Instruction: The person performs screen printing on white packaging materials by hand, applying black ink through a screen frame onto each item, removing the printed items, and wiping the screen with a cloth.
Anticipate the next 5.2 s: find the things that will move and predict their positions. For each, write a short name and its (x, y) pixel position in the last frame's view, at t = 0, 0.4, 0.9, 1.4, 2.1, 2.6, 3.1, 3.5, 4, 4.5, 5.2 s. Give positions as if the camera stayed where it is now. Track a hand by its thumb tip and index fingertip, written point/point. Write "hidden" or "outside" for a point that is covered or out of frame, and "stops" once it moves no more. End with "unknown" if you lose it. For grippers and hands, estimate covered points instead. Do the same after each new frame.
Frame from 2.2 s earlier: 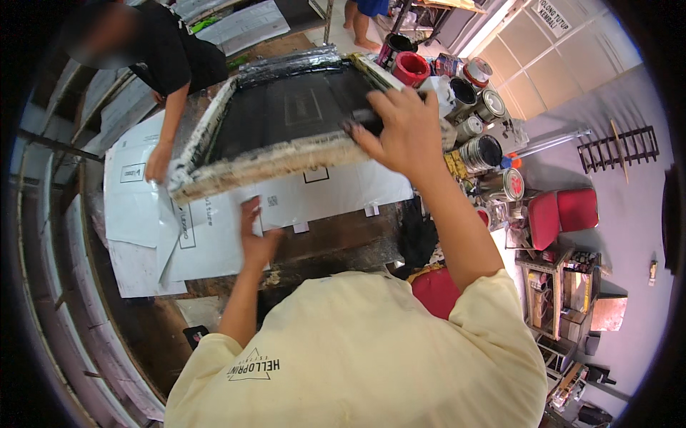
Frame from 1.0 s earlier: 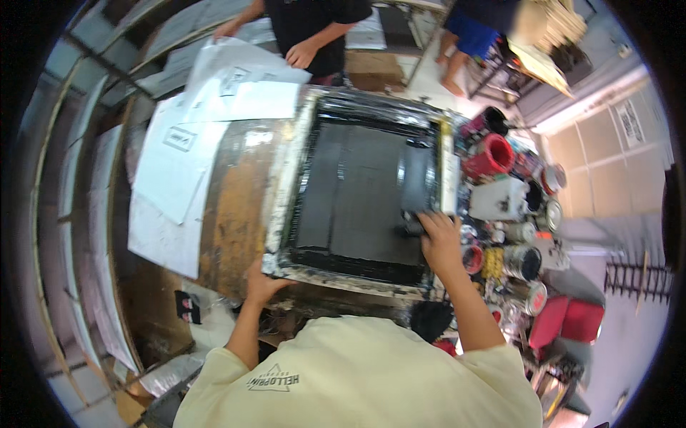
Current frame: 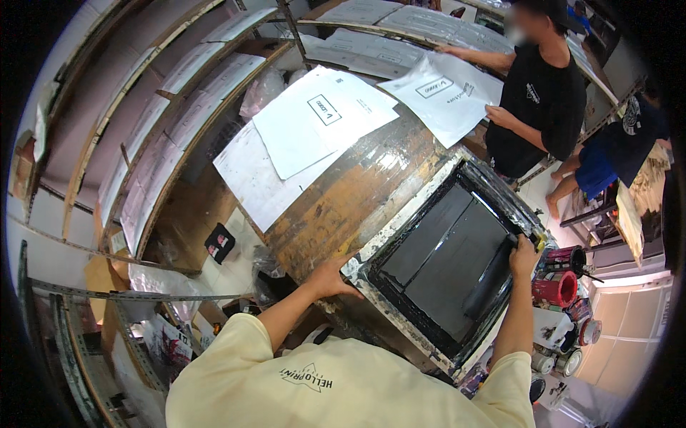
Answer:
wooden screen printing frame: (448, 262) (450, 258) (457, 262) (451, 258) (445, 259) (453, 262) (472, 244) (483, 231) (486, 229) (483, 227) (492, 231)
black ink-covered squeegee: (517, 243) (476, 300) (449, 335) (439, 329) (511, 249) (447, 345) (517, 328) (557, 302) (558, 295) (562, 293) (556, 311)
white printed mailer bag: (436, 313) (436, 313) (436, 313) (436, 313) (436, 313) (436, 313) (436, 313) (436, 313) (446, 293) (442, 291) (412, 236)
left hand: (360, 297)/(356, 251) (363, 294)/(361, 248) (362, 290)/(360, 261) (354, 285)/(349, 251) (345, 293)/(343, 256) (364, 292)/(361, 247) (386, 270)/(369, 218) (380, 300)/(374, 259) (388, 266)/(382, 248) (390, 253)/(387, 248) (335, 190)/(336, 197)
right hand: (515, 253)/(521, 235) (476, 313)/(483, 298) (445, 350)/(453, 334) (435, 340)/(442, 326) (510, 261)/(514, 246) (444, 357)/(455, 340) (511, 325)/(528, 321) (543, 303)/(558, 296) (552, 297)/(566, 293) (553, 298)/(569, 291) (553, 311)/(567, 298)

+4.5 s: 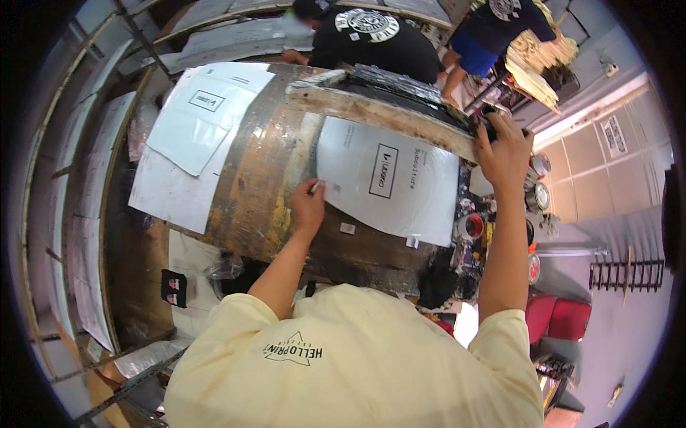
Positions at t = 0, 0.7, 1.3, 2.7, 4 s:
black ink-covered squeegee: (485, 120) (490, 137) (493, 144) (485, 133) (485, 124)
white printed mailer bag: (386, 177) (333, 157) (281, 155) (292, 48) hidden
white printed mailer bag: (206, 111) (206, 111) (206, 111) (300, 170) (387, 180)
left hand: (323, 183)/(318, 182) (248, 162)/(251, 169) (202, 137)/(200, 140) (355, 142)/(357, 146) (400, 266)/(407, 224)
right hand: (480, 125)/(490, 117) (487, 137)/(493, 124) (489, 145)/(498, 132) (477, 134)/(488, 123) (474, 125)/(489, 116)

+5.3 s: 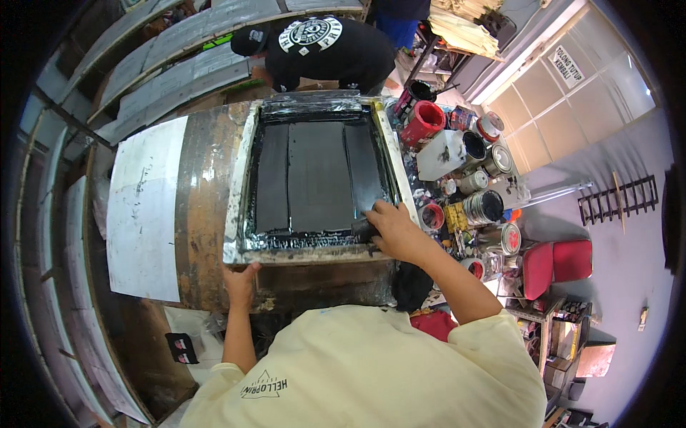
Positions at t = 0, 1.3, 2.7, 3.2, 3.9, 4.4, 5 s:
wooden screen printing frame: (316, 177) (319, 183) (319, 183) (318, 182) (304, 136) (299, 138) (314, 139)
black ink-covered squeegee: (367, 226) (359, 219) (348, 131) (370, 240) (388, 143) (390, 149) (397, 158)
white printed mailer bag: hidden hidden hidden hidden (319, 218) (264, 223) (200, 237)
left hand: (256, 261)/(233, 247) (265, 276)/(246, 257) (265, 287)/(240, 264) (260, 271)/(235, 251) (289, 236)/(263, 220) (202, 243)/(190, 233) (154, 255)/(151, 251)
right hand: (374, 236)/(367, 208) (368, 231)/(359, 215) (355, 137)/(348, 131) (373, 253)/(368, 236) (373, 148)/(392, 128) (379, 153)/(395, 134) (391, 161)/(403, 142)

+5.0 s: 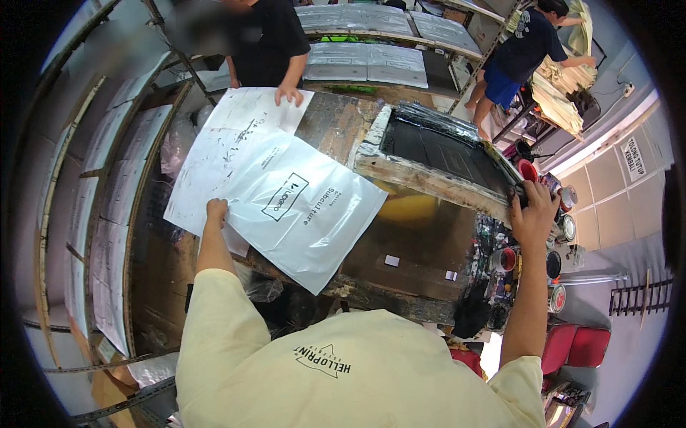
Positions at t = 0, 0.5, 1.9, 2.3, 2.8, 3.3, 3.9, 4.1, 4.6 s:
wooden screen printing frame: (439, 158) (441, 161) (436, 199) stops
black ink-covered squeegee: (519, 196) (514, 205) (370, 249) (366, 237) (368, 238) (368, 245) (367, 240) (386, 235) (452, 237)
white printed mailer bag: (295, 203) (387, 141) (387, 141) (387, 141) (387, 141) (387, 141) (387, 141) (387, 141) hidden
small cup with red ink: (504, 259) (504, 259) (504, 259) (499, 255) (448, 289) (410, 286) (422, 286) (427, 286) (440, 285)
left hand: (228, 203)/(223, 198) (335, 204)/(334, 185) (354, 233)/(357, 239) (359, 229)/(358, 233) (359, 229)/(358, 234) (359, 238)/(361, 242) (352, 250)/(354, 258) (360, 251)/(362, 265) (450, 235)/(445, 234)
right hand: (514, 197)/(525, 186) (505, 208)/(520, 195) (384, 259)/(388, 240) (494, 271)/(498, 265) (441, 308)/(445, 303) (417, 299)/(416, 288) (384, 254)/(392, 239) (397, 253)/(407, 243) (486, 315)/(491, 305)

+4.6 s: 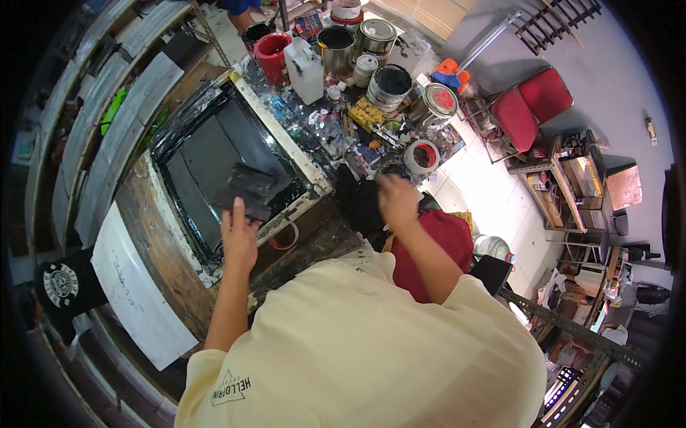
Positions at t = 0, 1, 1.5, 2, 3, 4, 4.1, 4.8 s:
black ink-covered squeegee: (247, 193) (356, 177) (362, 178) (368, 190) (318, 203) (291, 196) (292, 195) (324, 187)
small inky scraper: hidden (388, 187) (395, 161) (417, 187) (396, 172) (370, 183) (371, 181) (362, 168)
left hand: (236, 200)/(242, 195) (343, 167)/(350, 173) (355, 172)/(359, 179) (355, 196)/(364, 191) (303, 213)/(310, 197) (295, 203)/(285, 189) (295, 202)/(286, 187) (321, 185)/(319, 179)
right hand: (378, 193)/(374, 179) (382, 193)/(382, 186) (387, 163)/(390, 158) (407, 188)/(407, 181) (395, 181)/(396, 168) (364, 192)/(367, 182) (363, 191)/(366, 181) (349, 173)/(352, 165)

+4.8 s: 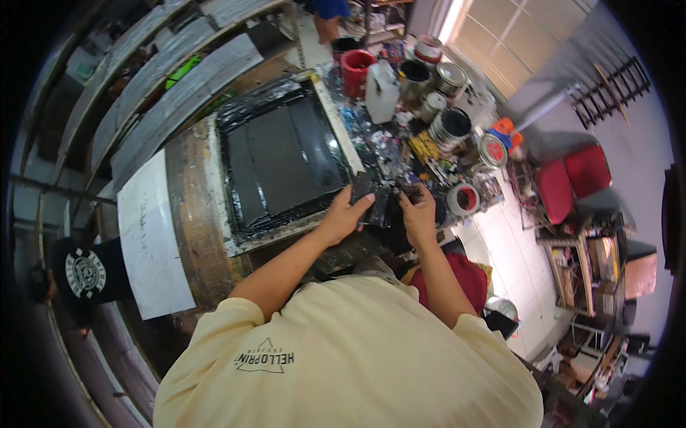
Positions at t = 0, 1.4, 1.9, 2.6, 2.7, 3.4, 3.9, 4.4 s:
black ink-covered squeegee: (372, 199) (264, 237) (265, 225) (278, 212) (291, 214) hidden hidden hidden
left hand: (371, 196)/(369, 191) (258, 237)/(263, 237) (251, 227)/(261, 223) (264, 228)/(268, 215) (269, 223)/(278, 211) (317, 231)/(345, 253) (190, 220)/(206, 217) (218, 225)/(207, 223)
right hand: (397, 193)/(401, 187) (401, 244)/(401, 229) (403, 245)/(402, 227) (298, 243)/(294, 234) (302, 250)/(300, 242) outside (587, 328)/(600, 325) (274, 110)/(261, 96)

